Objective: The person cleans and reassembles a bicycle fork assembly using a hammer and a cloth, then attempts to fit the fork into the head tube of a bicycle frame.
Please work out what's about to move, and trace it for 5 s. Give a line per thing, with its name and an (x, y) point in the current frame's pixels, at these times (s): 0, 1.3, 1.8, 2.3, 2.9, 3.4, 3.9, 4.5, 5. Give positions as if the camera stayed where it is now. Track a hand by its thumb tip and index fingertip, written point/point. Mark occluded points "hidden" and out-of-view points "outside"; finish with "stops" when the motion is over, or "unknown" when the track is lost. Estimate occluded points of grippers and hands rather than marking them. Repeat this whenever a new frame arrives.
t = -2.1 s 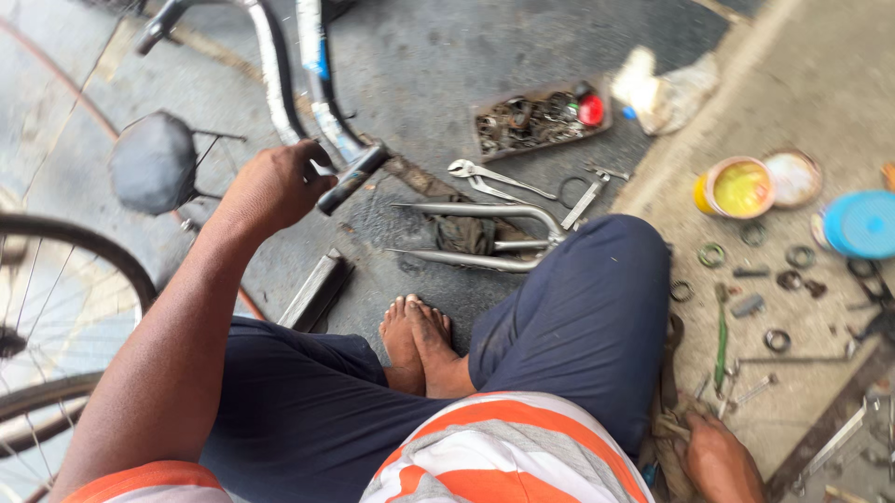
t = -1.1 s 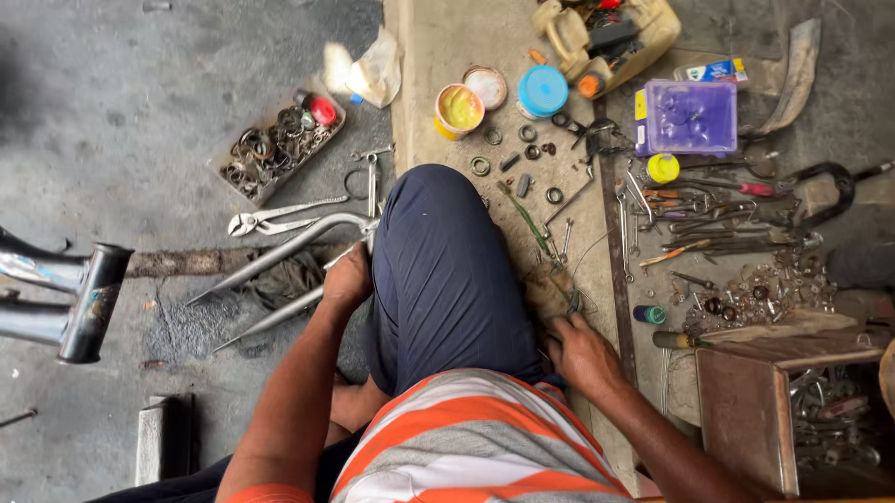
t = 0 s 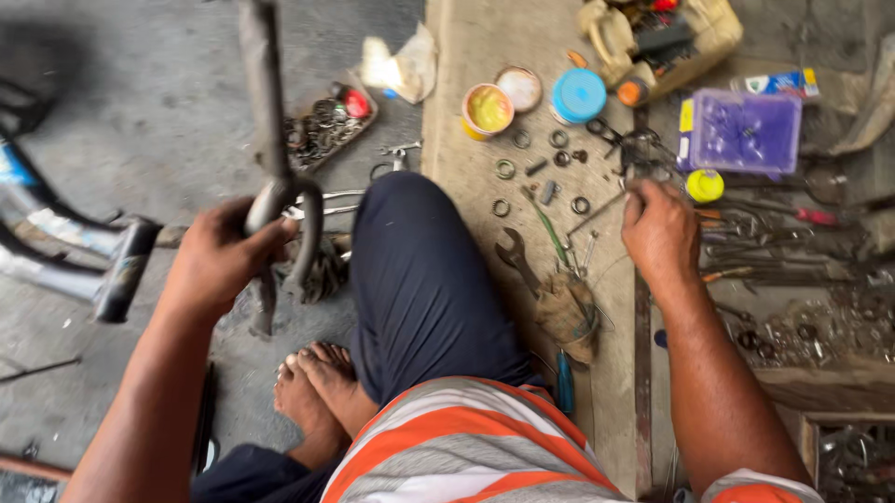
silver bicycle fork: (280, 196) (358, 305) (347, 315) (342, 310) (359, 306) (350, 323) stops
threaded metal headset ring: (505, 169) (531, 169) (485, 190) (458, 216) (463, 228) (503, 223) (511, 231) (515, 234) (534, 234)
left hand: (295, 223)/(282, 211) (390, 328)/(371, 289) (386, 340)/(366, 303) (381, 334)/(364, 288) (390, 327)/(372, 288) (395, 336)/(383, 312) (393, 340)/(383, 312) (394, 326)/(376, 315) (395, 328)/(379, 314)
right hand: (633, 197)/(633, 188) (561, 174)/(553, 153) (503, 207)/(501, 129) (472, 249)/(476, 136) (473, 253)/(434, 211) (522, 245)/(491, 204) (527, 253)/(500, 214) (529, 256)/(506, 220) (536, 250)/(524, 214)

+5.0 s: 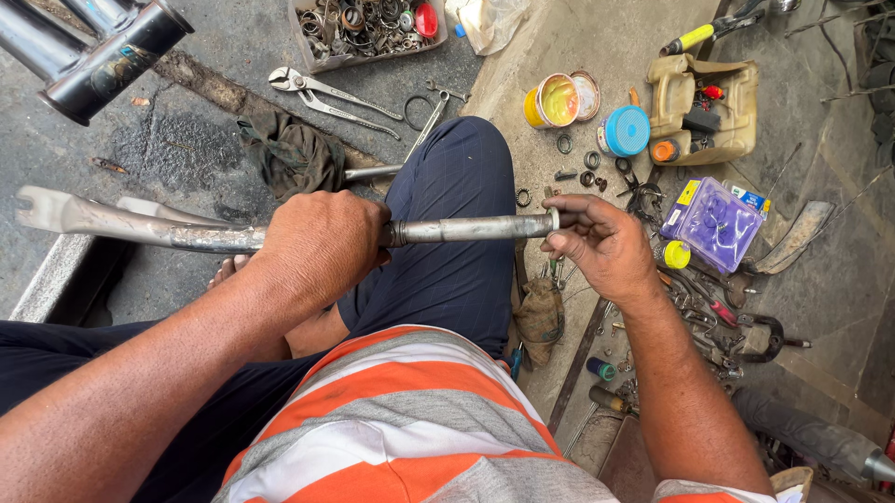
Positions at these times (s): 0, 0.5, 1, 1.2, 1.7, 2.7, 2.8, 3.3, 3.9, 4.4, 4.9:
silver bicycle fork: (347, 236) (345, 240) (348, 240) (346, 241) (343, 246) (343, 264) (342, 265) (353, 253) (348, 253) (342, 257) (345, 263)
threaded metal headset ring: (554, 224) (556, 229) (556, 230) (554, 230) (550, 235) (541, 253) (541, 254) (558, 240) (558, 242) stops
left hand: (384, 261)/(366, 238) (385, 265)/(369, 243) (386, 267)/(371, 243) (386, 265)/(368, 243) (384, 271)/(366, 246) (360, 304)/(369, 269) (363, 306)/(370, 271) (378, 291)/(378, 256) (376, 291)/(366, 254) (374, 293)/(365, 256) (375, 298)/(370, 264)
right hand: (549, 239)/(549, 201) (552, 255)/(555, 213) (554, 256)/(555, 209) (551, 255)/(551, 208) (546, 257)/(545, 213) (529, 281)/(536, 248) (528, 279)/(536, 250) (550, 272)/(551, 217) (555, 268)/(552, 215) (549, 270)/(548, 223) (553, 272)/(554, 225)

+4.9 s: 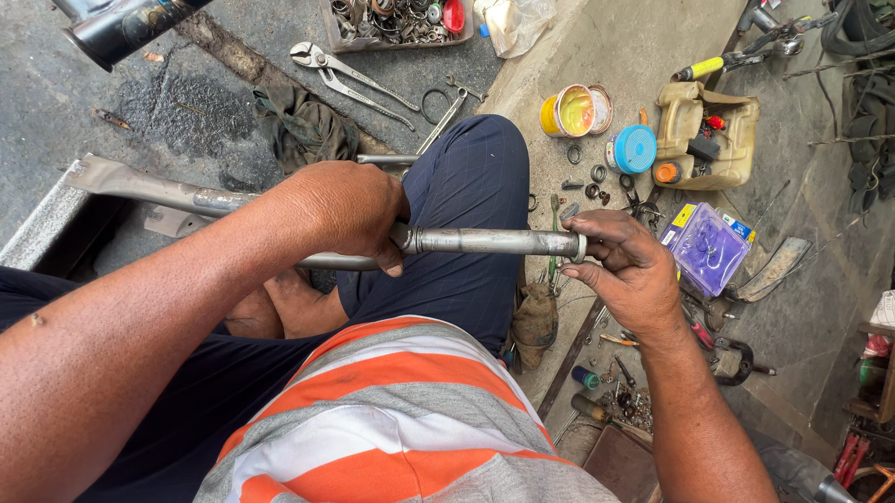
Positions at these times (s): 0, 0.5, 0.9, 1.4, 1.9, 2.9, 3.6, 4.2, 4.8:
silver bicycle fork: (364, 239) (362, 241) (366, 231) (371, 226) (371, 228) (373, 228) (371, 230) (374, 231) (371, 222)
threaded metal headset ring: (580, 247) (576, 250) (578, 245) (572, 249) (572, 253) (575, 257) stops
left hand: (392, 278)/(388, 243) (390, 281)/(383, 246) (396, 271)/(385, 232) (403, 259)/(395, 226) (402, 261)/(392, 228) (405, 257)/(392, 232) (404, 260)/(396, 230) (407, 258)/(399, 230) (402, 236)/(395, 236)
right hand: (568, 272)/(577, 226) (565, 274)/(574, 231) (567, 269)/(574, 222) (571, 256)/(568, 231) (561, 276)/(569, 241) (573, 262)/(568, 247) (573, 282)/(586, 234) (595, 259)/(583, 241) (587, 251)/(567, 270)

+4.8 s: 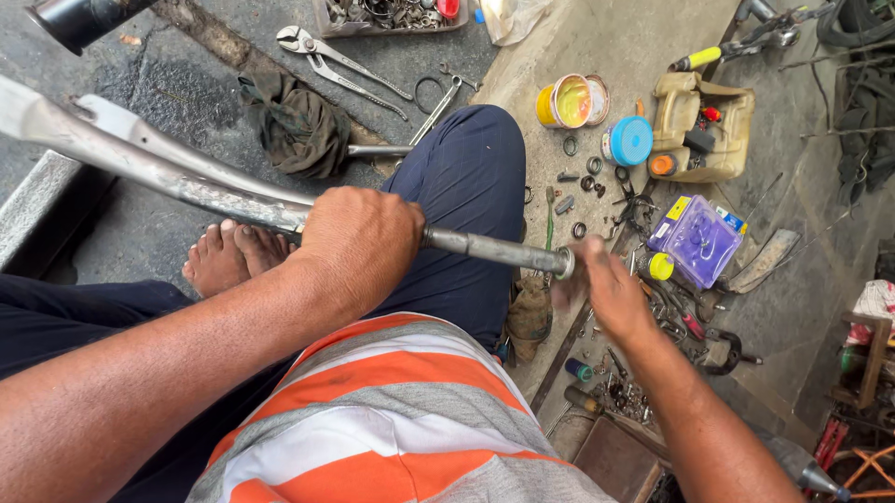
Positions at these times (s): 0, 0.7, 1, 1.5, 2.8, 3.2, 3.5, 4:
silver bicycle fork: (364, 224) (363, 217) (369, 226) (372, 220) (365, 221) (372, 242) (375, 207) (371, 240)
threaded metal headset ring: (565, 263) (581, 267) (582, 276) (579, 281) (572, 259) (583, 280) (568, 233) (583, 261)
left hand: (395, 237)/(388, 237) (401, 229)/(393, 230) (399, 233)/(392, 236) (391, 232)/(384, 231) (395, 241)/(390, 224) (407, 277)/(409, 240) (392, 222)/(393, 210) (400, 274)/(399, 240)
right hand: (579, 251)/(559, 269) (580, 257)/(557, 263) (559, 296)/(585, 252) (555, 302)/(585, 257) (563, 308)/(590, 246) (549, 305)/(598, 245) (578, 199)/(575, 247) (554, 275)/(584, 225)

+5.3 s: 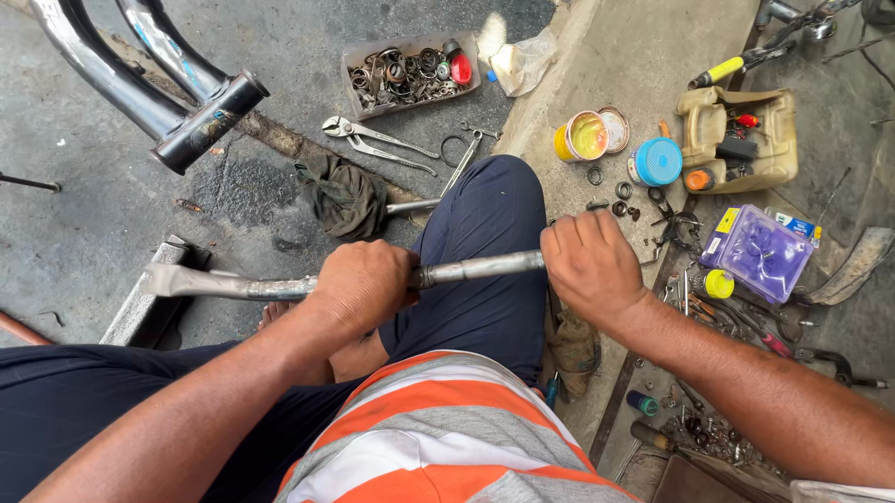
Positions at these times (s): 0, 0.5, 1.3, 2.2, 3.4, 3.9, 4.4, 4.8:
silver bicycle fork: (380, 282) (370, 256) (376, 268) (362, 259) (372, 267) (380, 269) (375, 264) (369, 230)
threaded metal headset ring: hidden (541, 283) (547, 286) (538, 245) (540, 289) (540, 254) (540, 215) (501, 149)
left hand: (414, 299)/(401, 281) (392, 258)/(391, 244) (395, 271)/(394, 263) (396, 266)/(386, 259) (392, 277)/(393, 270) (395, 284)/(400, 267) (410, 275)/(395, 254) (407, 249)/(383, 208)
right hand: (557, 252)/(560, 245) (528, 308)/(534, 284) (530, 307)/(537, 283) (561, 296)/(561, 211) (529, 313)/(544, 285) (540, 321)/(547, 302) (555, 302)/(552, 237) (555, 340)/(582, 304)

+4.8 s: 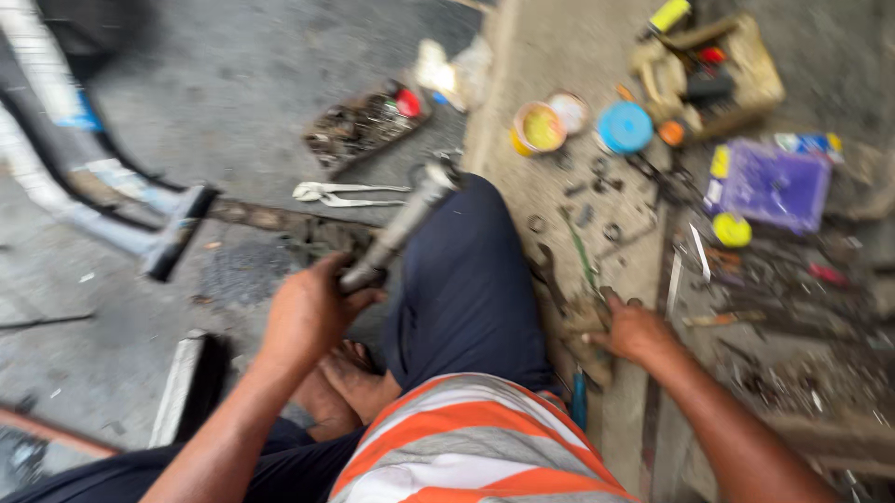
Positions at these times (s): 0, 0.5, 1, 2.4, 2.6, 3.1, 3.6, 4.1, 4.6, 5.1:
silver bicycle fork: (343, 286) (313, 268) (357, 295) (410, 355) (407, 345) (383, 327) (216, 336) outside outside (4, 498)
threaded metal headset ring: (442, 175) (323, 127) (480, 226) hidden hidden hidden (398, 252) (184, 314) (140, 323) (181, 359)
tan cloth rag: (587, 335) (668, 306) (589, 226) (439, 315) (474, 299) (517, 316) (513, 277) stops
left hand: (380, 293)/(352, 262) (337, 284)/(329, 289) (383, 317)/(362, 316) (439, 376)/(445, 361) (445, 370)/(442, 348) (439, 334)/(428, 304) (278, 335)/(265, 342) (68, 464)/(41, 471) (21, 479)/outside (84, 478)/(54, 486)
right hand: (587, 333)/(606, 288) (662, 302)/(653, 291) (587, 231)/(606, 167) (530, 280)/(534, 277) (547, 282)/(546, 274) (555, 335)/(542, 323) (539, 221)/(543, 179) (301, 286)/(290, 271) (187, 330)/(198, 320) (337, 231)/(330, 215)

